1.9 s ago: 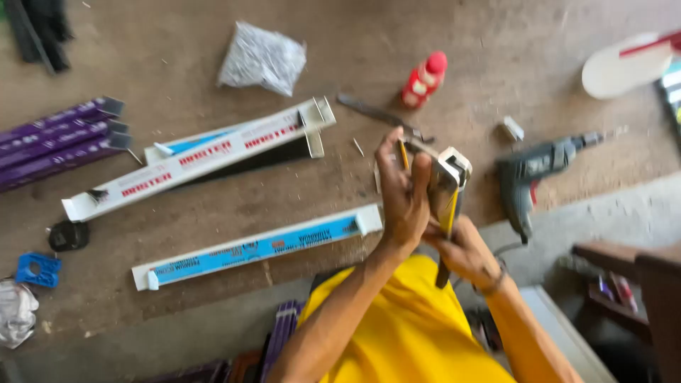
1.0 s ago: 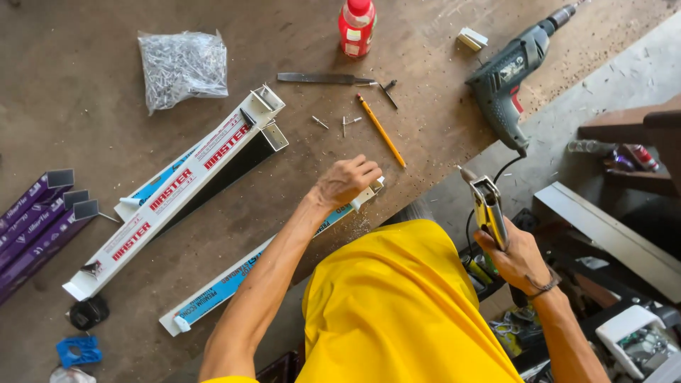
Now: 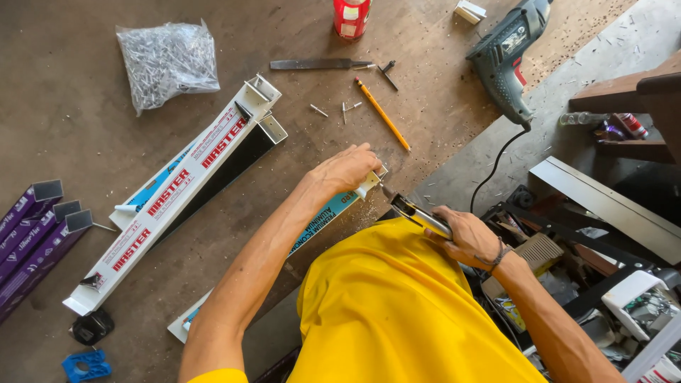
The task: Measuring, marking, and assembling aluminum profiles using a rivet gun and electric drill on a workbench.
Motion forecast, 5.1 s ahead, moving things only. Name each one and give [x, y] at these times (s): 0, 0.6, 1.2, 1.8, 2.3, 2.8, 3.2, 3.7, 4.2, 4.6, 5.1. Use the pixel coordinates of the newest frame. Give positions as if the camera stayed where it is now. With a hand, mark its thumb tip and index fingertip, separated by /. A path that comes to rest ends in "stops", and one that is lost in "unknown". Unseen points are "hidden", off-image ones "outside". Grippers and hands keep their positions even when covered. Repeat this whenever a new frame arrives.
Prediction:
hand rivet gun with green and black grips: [428, 220] [415, 213] [409, 209] [409, 214] [406, 209] [407, 209] [409, 210] [404, 207] [408, 206] [416, 202] [461, 218]
long white aluminum profile with blue film: [296, 243] [303, 237] [304, 235] [289, 243] [287, 243] [288, 243] [287, 244] [289, 243] [294, 241] [300, 238] [274, 253]
left hand: [367, 178]/[375, 176] [365, 173]/[378, 172] [367, 174]/[374, 175] [361, 179]/[375, 161] [361, 177]/[378, 163] [359, 175]/[378, 162] [359, 176]/[377, 162] [360, 176]/[377, 160] [360, 179]/[375, 159] [359, 178]/[374, 162] [364, 172]/[370, 153]
right hand: [429, 233]/[429, 216] [422, 234]/[424, 218] [413, 226]/[423, 211] [422, 246]/[428, 218] [411, 230]/[418, 211] [424, 228]/[425, 209] [415, 234]/[421, 209] [411, 223]/[414, 208] [432, 232]/[432, 220] [425, 232]/[431, 206] [454, 237]/[463, 224]

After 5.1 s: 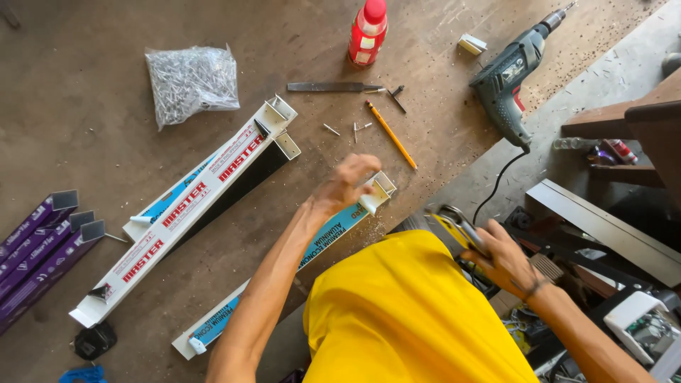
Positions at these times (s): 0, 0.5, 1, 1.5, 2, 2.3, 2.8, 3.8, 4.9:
hand rivet gun with green and black grips: [469, 236] [529, 200] [502, 170] [450, 178] [431, 185] [423, 187] [395, 180] [422, 209] [421, 205]
long white aluminum profile with blue film: [298, 257] [298, 257] [298, 257] [298, 257] [298, 257] [298, 257] [298, 257] [272, 275] [267, 280]
small silver rivet: [331, 130] [337, 133] [373, 128] [417, 134] [388, 148] [367, 139] [312, 135] hidden hidden
left hand: [376, 190]/[384, 172] [321, 133]/[326, 131] [365, 122]/[367, 125] [418, 131]/[406, 117] [377, 151]/[366, 142] [371, 161]/[357, 145] [361, 164]/[311, 145] [368, 214]/[377, 182] [370, 213]/[377, 183]
right hand: [463, 255]/[471, 242] [532, 219]/[563, 231] [518, 167]/[477, 173] [466, 176]/[433, 193] [444, 179]/[422, 204] [423, 189]/[416, 207] [386, 217]/[396, 218] [418, 228]/[431, 225] [438, 225]/[436, 221]

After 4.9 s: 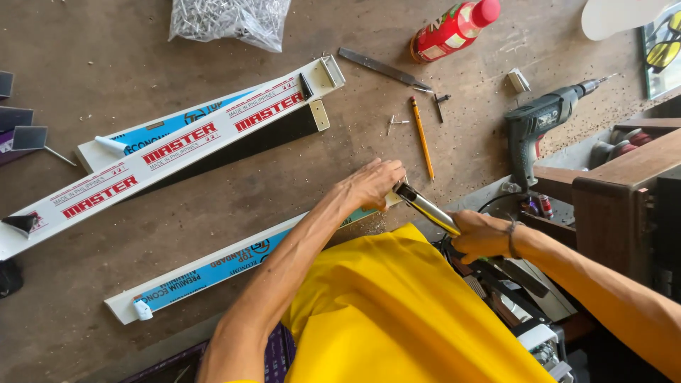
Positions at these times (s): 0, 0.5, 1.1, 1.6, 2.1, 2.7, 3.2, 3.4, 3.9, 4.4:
hand rivet gun with green and black grips: [442, 218] [432, 213] [438, 220] [429, 215] [430, 216] [434, 212] [477, 243] [494, 265] [519, 157] [489, 131]
long white aluminum profile with blue film: [255, 253] [253, 251] [252, 251] [253, 250] [257, 250] [259, 251] [267, 248] [267, 255] [255, 226] [245, 202]
left hand: [382, 211]/[399, 183] [381, 208]/[398, 182] [384, 209]/[400, 183] [382, 205]/[400, 180] [385, 207]/[401, 180] [388, 211]/[401, 182] [391, 212]/[384, 165] [376, 230]/[357, 187] [321, 203]/[320, 170] [243, 146]/[224, 106]
right hand: [455, 242]/[451, 237] [426, 225]/[435, 216] [457, 252]/[455, 244] [423, 228]/[433, 218] [424, 231]/[437, 222] [435, 238]/[439, 216] [474, 266]/[478, 250] [497, 283]/[505, 286] [528, 184]/[519, 172] [482, 145]/[486, 134]

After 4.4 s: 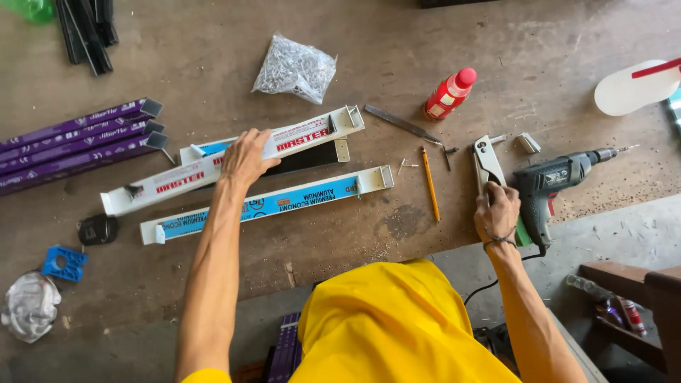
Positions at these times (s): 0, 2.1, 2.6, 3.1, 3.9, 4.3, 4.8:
long white aluminum profile with blue film: [268, 205] hidden [144, 255] [266, 213] [269, 214] [270, 217] [276, 207]
long white aluminum profile with red MASTER lettering: [236, 161] hidden [189, 263] [272, 238] [277, 237] [277, 242] [284, 230]
right hand: [484, 194]/[489, 185] [427, 197]/[426, 185] [451, 224]/[452, 212] [459, 266]/[456, 259] [420, 274]/[426, 253] [523, 254]/[523, 244] [458, 282]/[454, 274]

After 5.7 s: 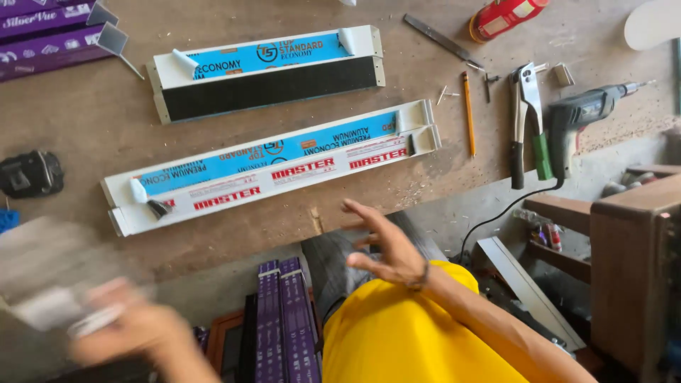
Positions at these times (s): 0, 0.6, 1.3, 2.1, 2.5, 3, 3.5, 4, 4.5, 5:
long white aluminum profile with blue film: [271, 152] [273, 147] [265, 134] [265, 134] [265, 134] [265, 134] [265, 134] [265, 134] [257, 133] outside
long white aluminum profile with red MASTER lettering: [284, 179] [283, 175] [276, 160] [276, 160] [276, 160] [276, 160] [276, 160] [276, 160] [266, 162] [36, 179]
crumpled gray-white rag: [58, 282] [591, 196] [497, 250] [389, 341] [304, 252] [207, 254] [189, 244] [137, 297] [339, 280] [225, 197]
left hand: [263, 262]/[239, 248] [366, 182]/[370, 115] [371, 267]/[360, 253] [395, 355]/[387, 347] [358, 369]/[352, 361] outside/[278, 378] outside outside [269, 191]/[248, 121] [42, 284]/outside
right hand: [351, 259]/[352, 201] [513, 213]/[522, 193] [436, 220]/[423, 213] [366, 290]/[345, 299] [316, 243]/[291, 232] [254, 240]/[225, 230] [210, 238]/[183, 219] [191, 278]/[156, 276] [359, 270]/[335, 258] [277, 194]/[237, 185]

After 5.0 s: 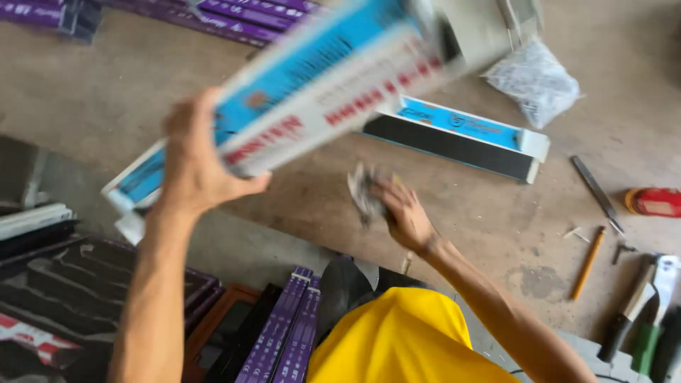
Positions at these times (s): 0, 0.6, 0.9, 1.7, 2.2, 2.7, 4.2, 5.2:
long white aluminum profile with blue film: [293, 80] outside outside [233, 152] [247, 148] stops
long white aluminum profile with red MASTER lettering: [314, 119] [5, 242] [57, 240] [230, 174] [243, 171] stops
crumpled gray-white rag: [369, 193] [257, 200] [324, 134] [434, 265] [499, 254] [514, 254] stops
black tape measure: [261, 113] [261, 113] [261, 113] [261, 113] [272, 98] [500, 248] [541, 208] [588, 240]
left hand: [269, 175]/[229, 100] [58, 317]/outside [76, 317]/outside [220, 193]/[233, 139] [282, 118]/[277, 90] [497, 224]/[484, 224] [420, 156]/[444, 137] [424, 143]/[441, 137]
right hand: [391, 213]/[371, 190] [265, 199]/[251, 186] [299, 159]/[285, 134] [434, 283]/[419, 255] [486, 271]/[530, 251] [489, 255]/[499, 219] [528, 221]/[524, 205] [569, 246]/[565, 233]

